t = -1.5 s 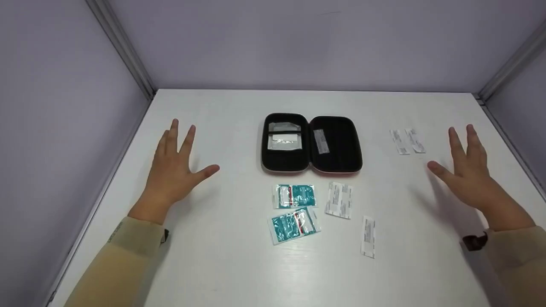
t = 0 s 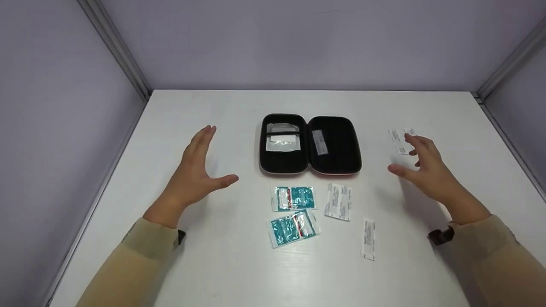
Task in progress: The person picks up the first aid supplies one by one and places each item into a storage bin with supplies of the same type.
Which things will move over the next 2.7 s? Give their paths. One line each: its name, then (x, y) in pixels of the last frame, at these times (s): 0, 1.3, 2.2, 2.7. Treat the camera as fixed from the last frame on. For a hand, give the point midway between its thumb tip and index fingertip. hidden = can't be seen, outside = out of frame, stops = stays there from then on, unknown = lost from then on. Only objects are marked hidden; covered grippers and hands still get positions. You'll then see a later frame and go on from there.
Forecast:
left hand: (229, 151) (243, 165) (263, 177) (272, 184)
right hand: (396, 149) (362, 164) (354, 164) (351, 164)

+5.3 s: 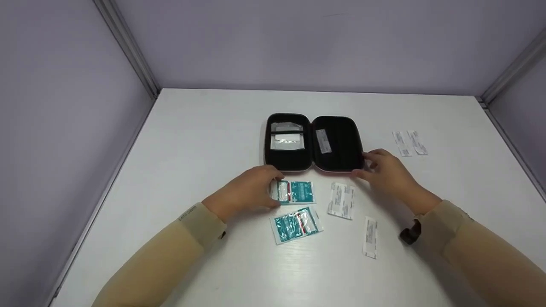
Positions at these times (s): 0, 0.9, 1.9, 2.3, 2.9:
teal and white wipe packet: (293, 192) (294, 190) (290, 175) (286, 167) (286, 156)
left hand: (282, 191) (284, 188) (279, 173) (275, 166) (276, 154)

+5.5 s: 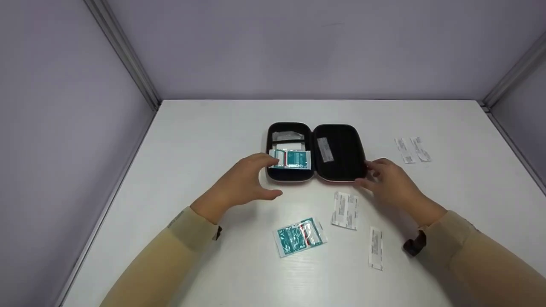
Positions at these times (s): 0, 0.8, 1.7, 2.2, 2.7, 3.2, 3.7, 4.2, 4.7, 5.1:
teal and white wipe packet: (300, 236) (300, 236) (300, 236) (300, 236) (300, 235) (297, 226) (293, 209) (292, 190) (288, 171) (285, 157)
left hand: (280, 177) (286, 208) (291, 233) (290, 239) (288, 235) (285, 226) (283, 211) (281, 194) (277, 174) (276, 160)

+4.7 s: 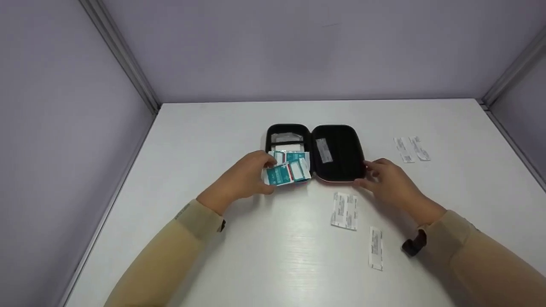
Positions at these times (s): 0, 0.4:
teal and white wipe packet: (287, 172) (284, 158)
left hand: (276, 176) (275, 162)

